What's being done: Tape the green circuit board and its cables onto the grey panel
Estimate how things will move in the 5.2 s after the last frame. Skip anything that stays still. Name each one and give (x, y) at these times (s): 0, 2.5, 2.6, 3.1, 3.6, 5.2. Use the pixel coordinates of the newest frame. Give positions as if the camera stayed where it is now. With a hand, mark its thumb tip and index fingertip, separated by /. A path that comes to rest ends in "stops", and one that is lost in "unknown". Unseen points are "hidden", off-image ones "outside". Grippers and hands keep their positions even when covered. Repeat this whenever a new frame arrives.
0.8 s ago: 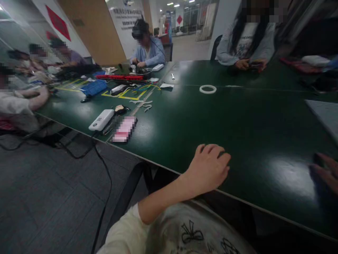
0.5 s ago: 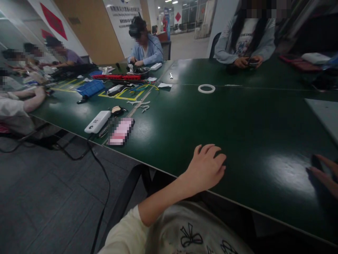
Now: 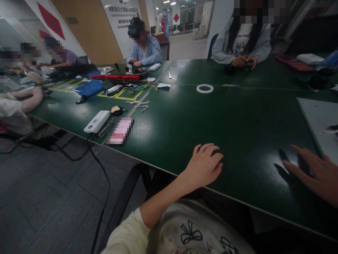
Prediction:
grey metal panel: (322, 126) outside (318, 171) (270, 165) (254, 175) (257, 180)
left hand: (223, 164)/(224, 159) (294, 214)/(285, 190) (281, 211)/(272, 187) (229, 204)/(234, 192) (238, 241)/(241, 231) outside

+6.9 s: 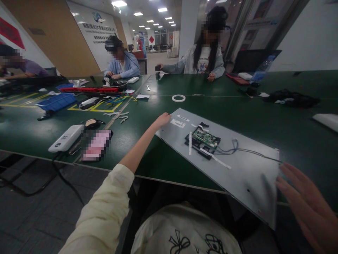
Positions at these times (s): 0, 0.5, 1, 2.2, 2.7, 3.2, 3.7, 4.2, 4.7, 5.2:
grey metal panel: (219, 157) (212, 159) hidden (193, 143) (192, 145) stops
short white tape strip: (198, 127) (198, 127) (198, 127) (198, 127) (198, 127) (198, 127) (198, 127) (198, 127) (198, 127) (172, 129)
left hand: (171, 115)/(171, 118) (163, 124)/(159, 120) unknown
right hand: (281, 182)/(282, 165) (279, 177)/(284, 160) (256, 147)/(260, 137) (236, 144)/(243, 132) (234, 147)/(237, 136) (216, 152)/(212, 148) (207, 152)/(205, 151) (208, 154)/(205, 152) (192, 126)/(189, 127) (181, 129)/(180, 130)

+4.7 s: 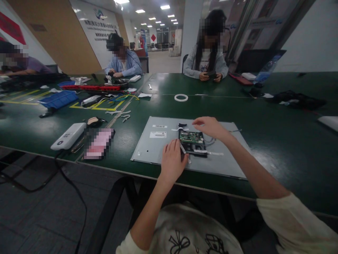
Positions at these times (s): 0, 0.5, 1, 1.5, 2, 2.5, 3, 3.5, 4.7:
left hand: (186, 154)/(180, 140) (186, 154)/(180, 140) (186, 154)/(180, 141) (175, 123)/(177, 124) (177, 128)/(179, 129) (177, 128)/(178, 130) (176, 129)/(177, 129) (176, 130)/(176, 129) (167, 132)/(169, 128)
right hand: (195, 127)/(193, 127) (184, 129)/(183, 130) (187, 129)/(185, 129) (200, 128)/(196, 129) (191, 128)/(187, 130) (188, 129)/(185, 129) (196, 128)/(194, 128) (213, 151)/(211, 151) (221, 155)/(216, 151)

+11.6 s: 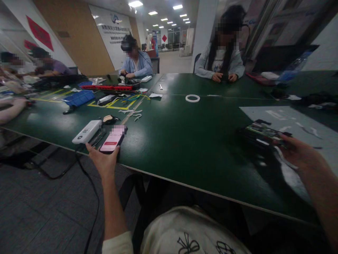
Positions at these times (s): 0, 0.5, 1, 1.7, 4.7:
green circuit board with black frame and cables: (264, 135) (221, 142) (217, 137) (210, 137) (203, 138)
white tape strip: hidden (288, 130) (288, 130) (288, 130) (190, 126)
white tape strip: (280, 153) (246, 160) (236, 153) (233, 151) (221, 138)
left hand: (120, 147)/(87, 143) (143, 139)/(125, 126) (218, 134)/(219, 125) (204, 126)/(202, 119) (198, 131)/(201, 128)
right hand: (279, 138)/(280, 136) (232, 141)/(229, 133) (220, 136)/(219, 131) (217, 135)/(215, 129) (194, 128)/(188, 126)

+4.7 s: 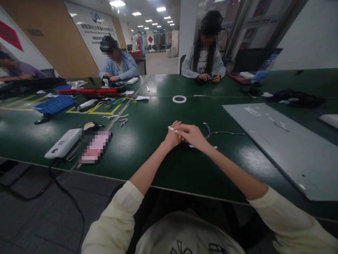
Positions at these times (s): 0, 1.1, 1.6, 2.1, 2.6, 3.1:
white tape strip: (174, 130) (179, 135) (179, 135) (174, 132) (178, 135) (178, 135)
short white tape strip: (279, 125) hidden (260, 105) (168, 137) (173, 140) (172, 139)

